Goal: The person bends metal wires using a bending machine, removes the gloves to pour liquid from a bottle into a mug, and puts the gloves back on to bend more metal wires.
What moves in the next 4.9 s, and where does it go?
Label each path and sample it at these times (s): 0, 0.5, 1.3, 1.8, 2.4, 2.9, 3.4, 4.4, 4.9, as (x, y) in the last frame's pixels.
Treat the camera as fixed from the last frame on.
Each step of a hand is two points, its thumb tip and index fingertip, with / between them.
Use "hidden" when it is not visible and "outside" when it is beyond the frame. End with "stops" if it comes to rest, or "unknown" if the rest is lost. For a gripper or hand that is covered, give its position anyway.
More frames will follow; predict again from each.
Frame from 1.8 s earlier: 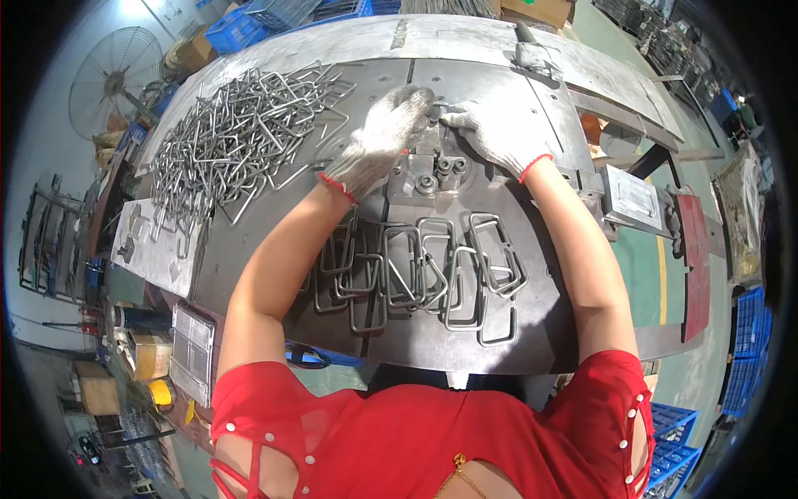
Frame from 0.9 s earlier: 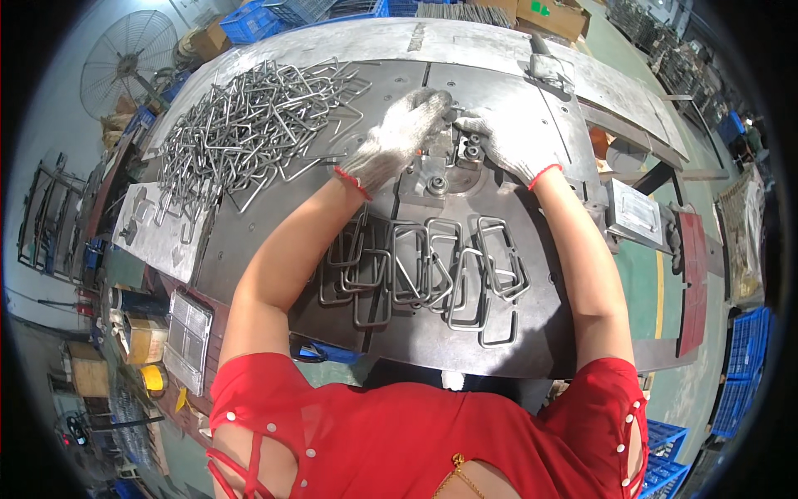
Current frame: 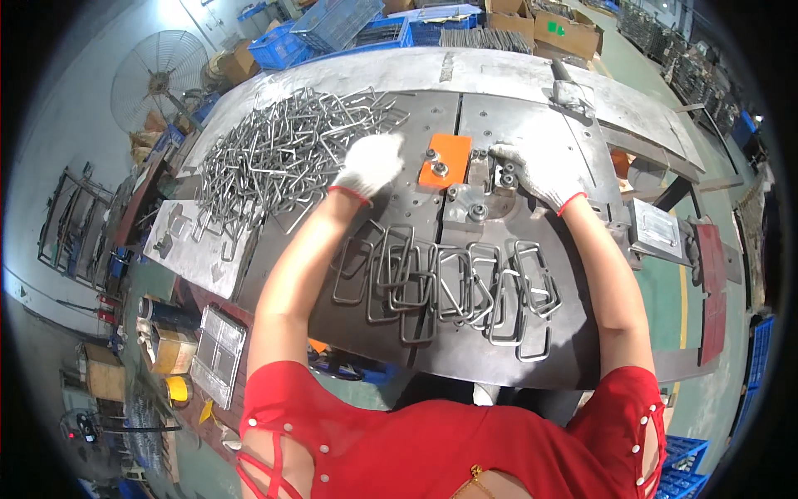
bent metal wire: (490, 165) (488, 163) (485, 157) (484, 165) (493, 284) stops
bent metal wire: hidden (347, 153) (376, 170) (379, 166) (420, 146) (390, 172) (391, 173) (480, 127) (480, 145)
left hand: (395, 153)/(395, 148) (354, 141)/(352, 130) (368, 174)/(369, 151) (360, 166)/(365, 150) (385, 157)/(391, 147) (384, 152)/(395, 147) (388, 156)/(400, 157) (467, 120)/(476, 128) (466, 164)/(474, 137)
right hand: (520, 162)/(503, 149) (516, 162)/(500, 151) (475, 139)/(484, 141) (456, 141)/(478, 152) (459, 217)/(489, 216) (480, 99)/(481, 94) (476, 130)/(484, 122) (511, 161)/(496, 156) (508, 161)/(491, 155)

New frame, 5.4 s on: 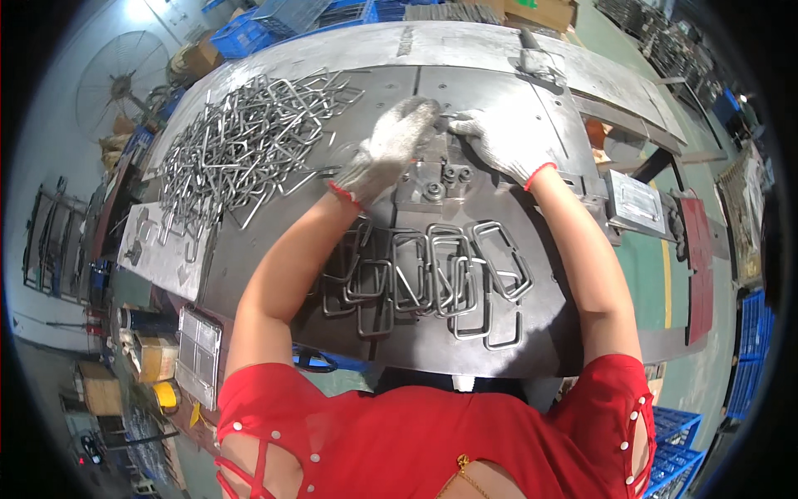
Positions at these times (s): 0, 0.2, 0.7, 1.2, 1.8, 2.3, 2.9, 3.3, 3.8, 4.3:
bent metal wire: (443, 119) (445, 120) (446, 119) (447, 135) (449, 139) (447, 141) (451, 141) (445, 130) stops
bent metal wire: hidden hidden hidden hidden hidden (291, 74) (310, 144) (310, 128) hidden hidden
left hand: (434, 128)/(439, 108) (434, 110)/(441, 113) (436, 109)/(441, 108) (295, 59)/(295, 51) (273, 88)/(262, 88) (295, 62)/(283, 64) (307, 125)/(309, 115) (303, 121)/(307, 109) (310, 124)/(312, 115) (315, 125)/(316, 111)
right hand: (476, 137)/(457, 131) (480, 138)/(462, 131) (476, 134)/(456, 126) (466, 133)/(463, 121) (464, 133)/(454, 124) (469, 130)/(452, 124) (481, 128)/(463, 120) (422, 109)/(442, 108) (422, 108)/(444, 102) (418, 116)/(428, 103)

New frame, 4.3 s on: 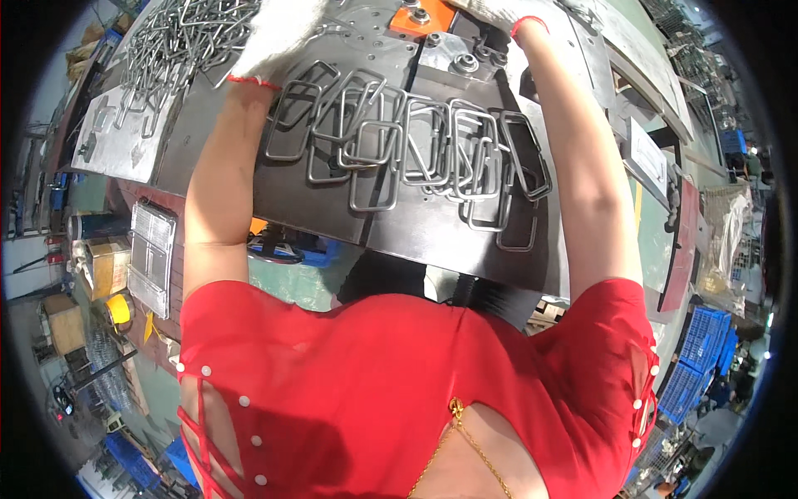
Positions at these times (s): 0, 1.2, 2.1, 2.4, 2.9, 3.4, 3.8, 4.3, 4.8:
bent metal wire: (471, 17) (521, 145) stops
bent metal wire: hidden (446, 10) outside outside outside (485, 3) stops
left hand: outside (432, 6)/outside outside outside outside (475, 15)/outside (461, 19)/outside (472, 2)/outside (467, 15)/outside
right hand: outside (508, 6)/outside (500, 9)/outside (498, 27)/(499, 16) (502, 29)/(488, 20) (502, 31)/(488, 21) (502, 25)/(492, 17) (499, 25)/(492, 19) (505, 28)/(494, 24)

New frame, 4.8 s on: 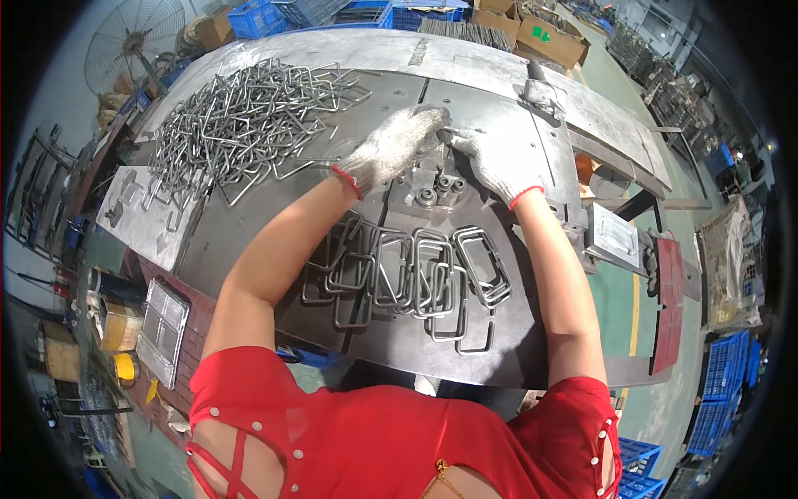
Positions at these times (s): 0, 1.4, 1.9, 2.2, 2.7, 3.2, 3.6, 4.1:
bent metal wire: (445, 130) (450, 152) (458, 153) (456, 153) (453, 170) (450, 190) (447, 209) (457, 272)
bent metal wire: hidden (272, 160) (274, 157) (279, 150) (223, 218) (221, 218) (214, 222) (224, 240)
left hand: (431, 144)/(444, 118) (235, 121)/(266, 125) (250, 120)/(272, 117) (278, 140)/(291, 134) (277, 239)/(273, 215) (281, 232)/(275, 206) (250, 235)/(249, 215) outside/(412, 495)
right hand: (468, 147)/(461, 142) (466, 143)/(465, 137) (478, 145)/(472, 136) (480, 146)/(470, 135) (443, 115)/(455, 118) (457, 98)/(466, 100) (452, 180)/(458, 159) (431, 451)/(445, 443)

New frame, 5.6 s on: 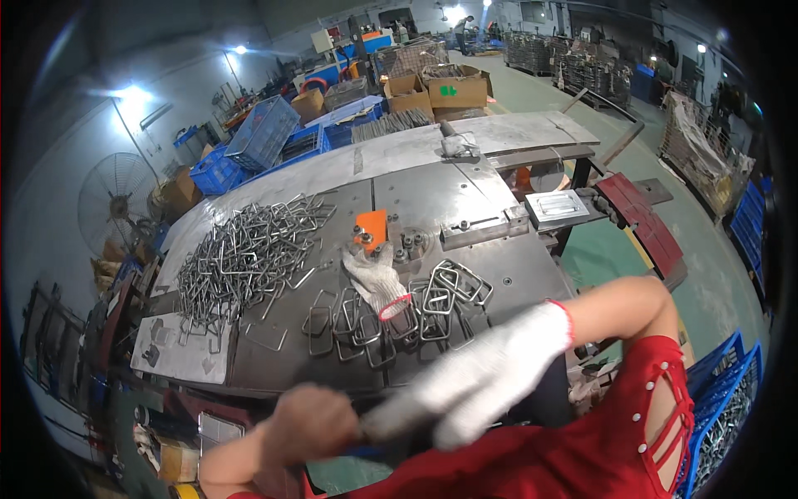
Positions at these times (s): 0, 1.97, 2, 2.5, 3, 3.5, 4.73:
left hand: (346, 430)/(340, 426) outside/(246, 382) outside/(202, 412) unknown
right hand: (450, 446)/(378, 431) (683, 366)/(627, 255) (688, 384)/(638, 270) (663, 439)/(590, 368) (599, 479)/(469, 459) (574, 494)/outside outside

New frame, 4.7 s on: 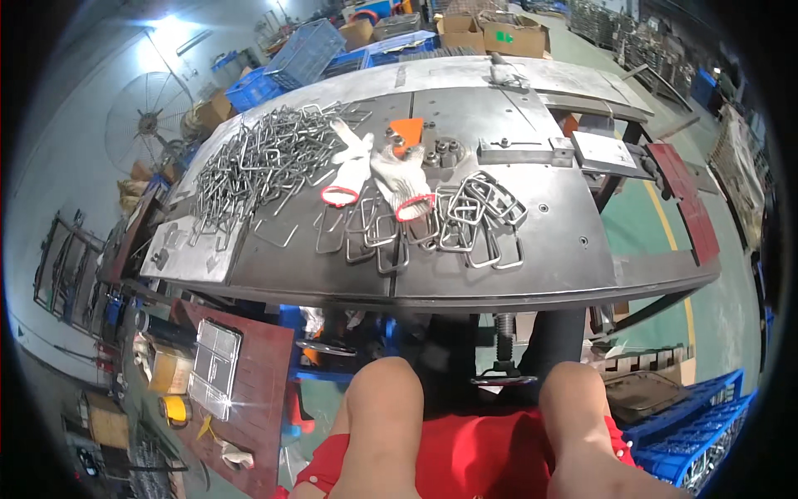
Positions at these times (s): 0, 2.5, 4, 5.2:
yellow mug: (176, 409) (176, 409) (232, 397) (252, 386)
round black mug lid: (163, 408) (163, 408) (166, 405) (180, 268)
right hand: outside (618, 251)/(600, 186) (238, 405)/(214, 393) (173, 247)/(182, 237)

